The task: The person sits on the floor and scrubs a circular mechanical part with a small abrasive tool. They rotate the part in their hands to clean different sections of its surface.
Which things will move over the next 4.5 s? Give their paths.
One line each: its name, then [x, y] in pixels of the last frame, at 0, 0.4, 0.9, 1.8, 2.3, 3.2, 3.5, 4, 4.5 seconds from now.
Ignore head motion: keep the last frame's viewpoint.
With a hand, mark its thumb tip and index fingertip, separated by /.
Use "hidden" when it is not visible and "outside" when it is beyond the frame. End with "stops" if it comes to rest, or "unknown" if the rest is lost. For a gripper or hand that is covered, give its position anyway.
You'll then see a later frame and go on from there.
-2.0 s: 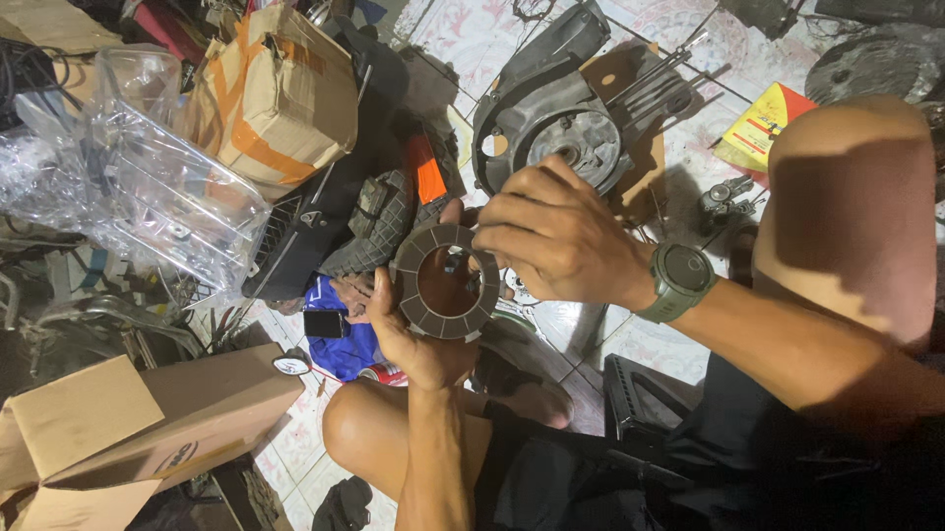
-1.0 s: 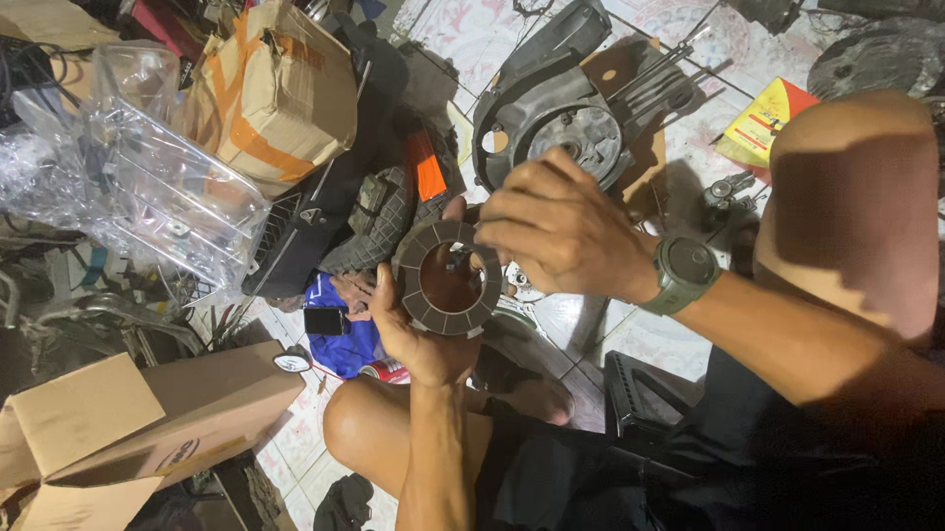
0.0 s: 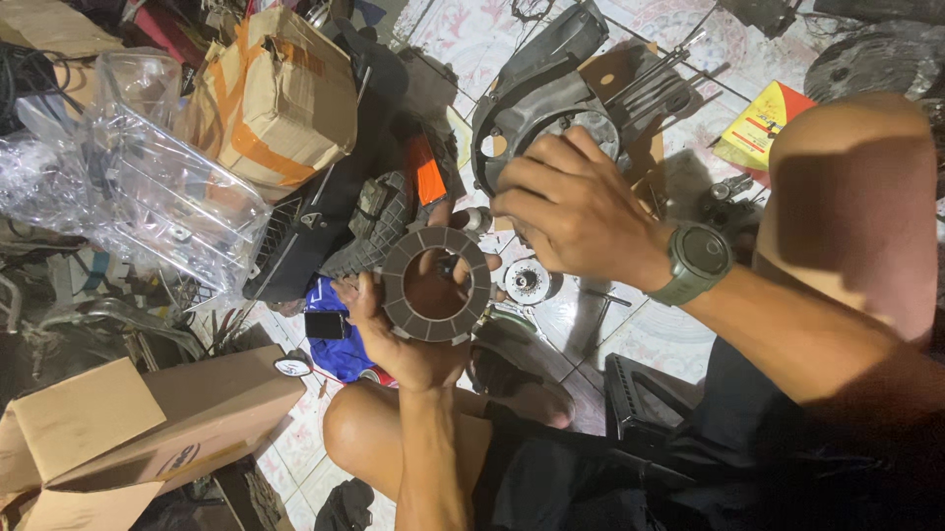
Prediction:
segmented clutch friction ring: [437, 285] [426, 279] [434, 281] [455, 278] [456, 281] [467, 282] stops
left hand: [369, 287]/[430, 231] [355, 270]/[433, 218] [373, 276]/[449, 216] [397, 263]/[473, 244] [395, 266]/[467, 243] [391, 268]/[475, 260] [400, 274]/[482, 256] [405, 272]/[482, 260] [410, 269]/[491, 254]
right hand: [500, 212]/[503, 219] [511, 230]/[443, 250] [488, 232]/[480, 228] [499, 242]/[486, 243] [505, 236]/[483, 244] [502, 231]/[486, 226] [504, 225]/[493, 229] [505, 231]/[483, 248] [507, 221]/[486, 242]

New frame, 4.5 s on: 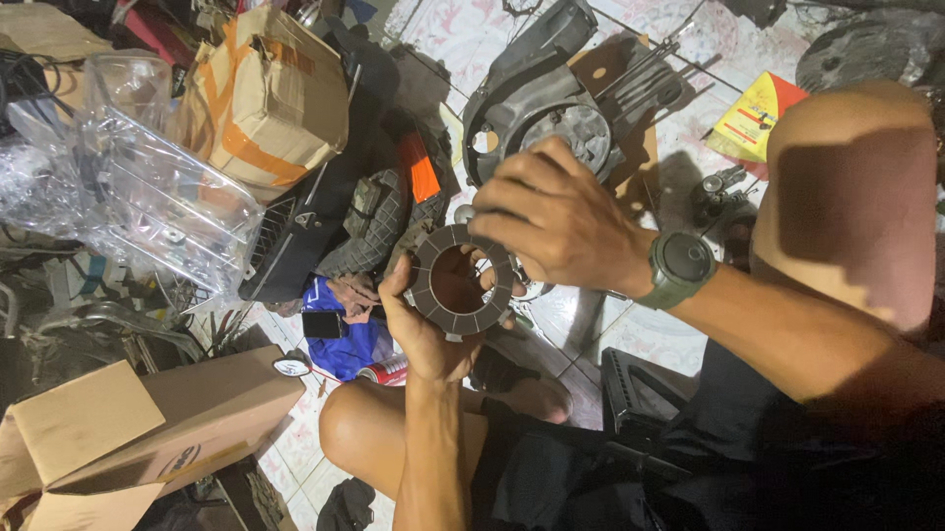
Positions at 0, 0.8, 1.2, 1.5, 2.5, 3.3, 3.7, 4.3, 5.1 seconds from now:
right hand: [493, 218]/[473, 239] [497, 218]/[478, 234] [490, 235]/[472, 248] [480, 242]/[471, 252] [492, 222]/[478, 240] [485, 234]/[477, 241] [492, 226]/[481, 240] stops

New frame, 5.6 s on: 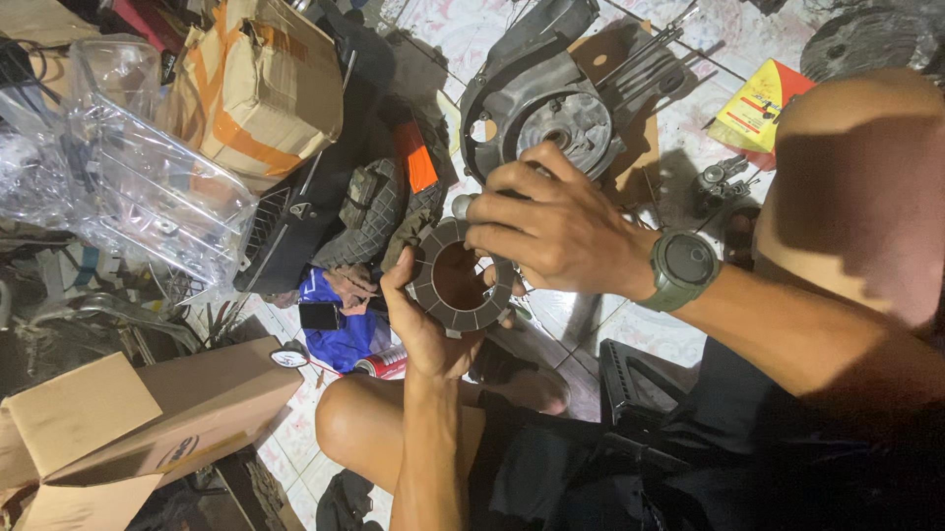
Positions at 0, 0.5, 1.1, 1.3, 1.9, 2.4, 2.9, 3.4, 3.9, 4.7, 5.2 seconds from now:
right hand: [487, 230]/[474, 250] [485, 234]/[476, 251] [478, 238]/[472, 247] [487, 224]/[475, 242] [484, 228]/[476, 242] [474, 254]/[476, 243] [477, 240]/[474, 247] [477, 242]/[472, 252] [479, 239]/[475, 243] [484, 229]/[474, 246] [477, 246]/[473, 250]

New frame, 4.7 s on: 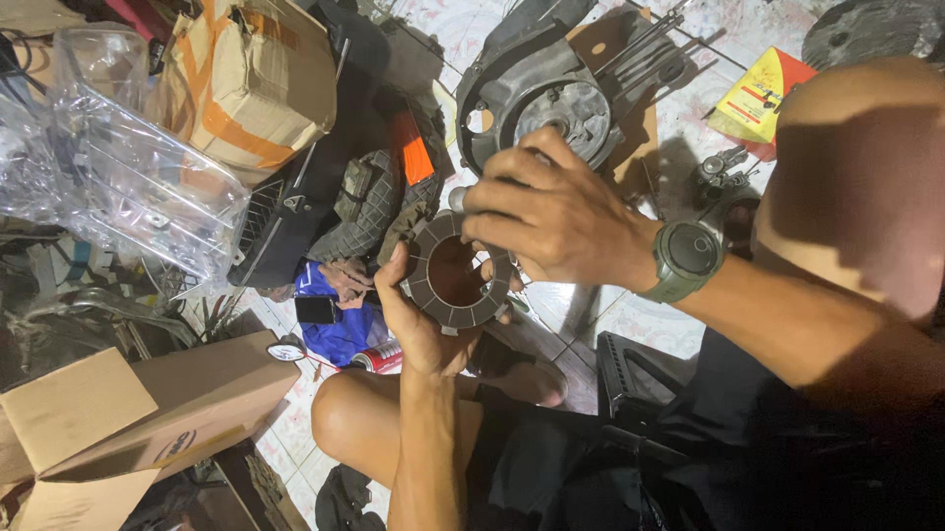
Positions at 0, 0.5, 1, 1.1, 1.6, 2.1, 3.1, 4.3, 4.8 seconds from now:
small piece of sandpaper: hidden hidden hidden hidden hidden [496, 195] [519, 176] [510, 192] [508, 188]
left hand: [393, 252]/[476, 245] [393, 253]/[480, 243] [394, 253]/[478, 244] [395, 256]/[479, 246] [394, 252]/[480, 245] [387, 252]/[488, 220] [373, 259]/[463, 248] [372, 257]/[487, 246] [375, 248]/[479, 241]
right hand: [481, 222]/[470, 239] [473, 239]/[469, 243] [470, 246]/[473, 241] [467, 248]/[469, 246] [474, 236]/[469, 244] [503, 186]/[491, 190] [518, 178]/[448, 178] [506, 194]/[487, 212] [498, 199]/[481, 209]

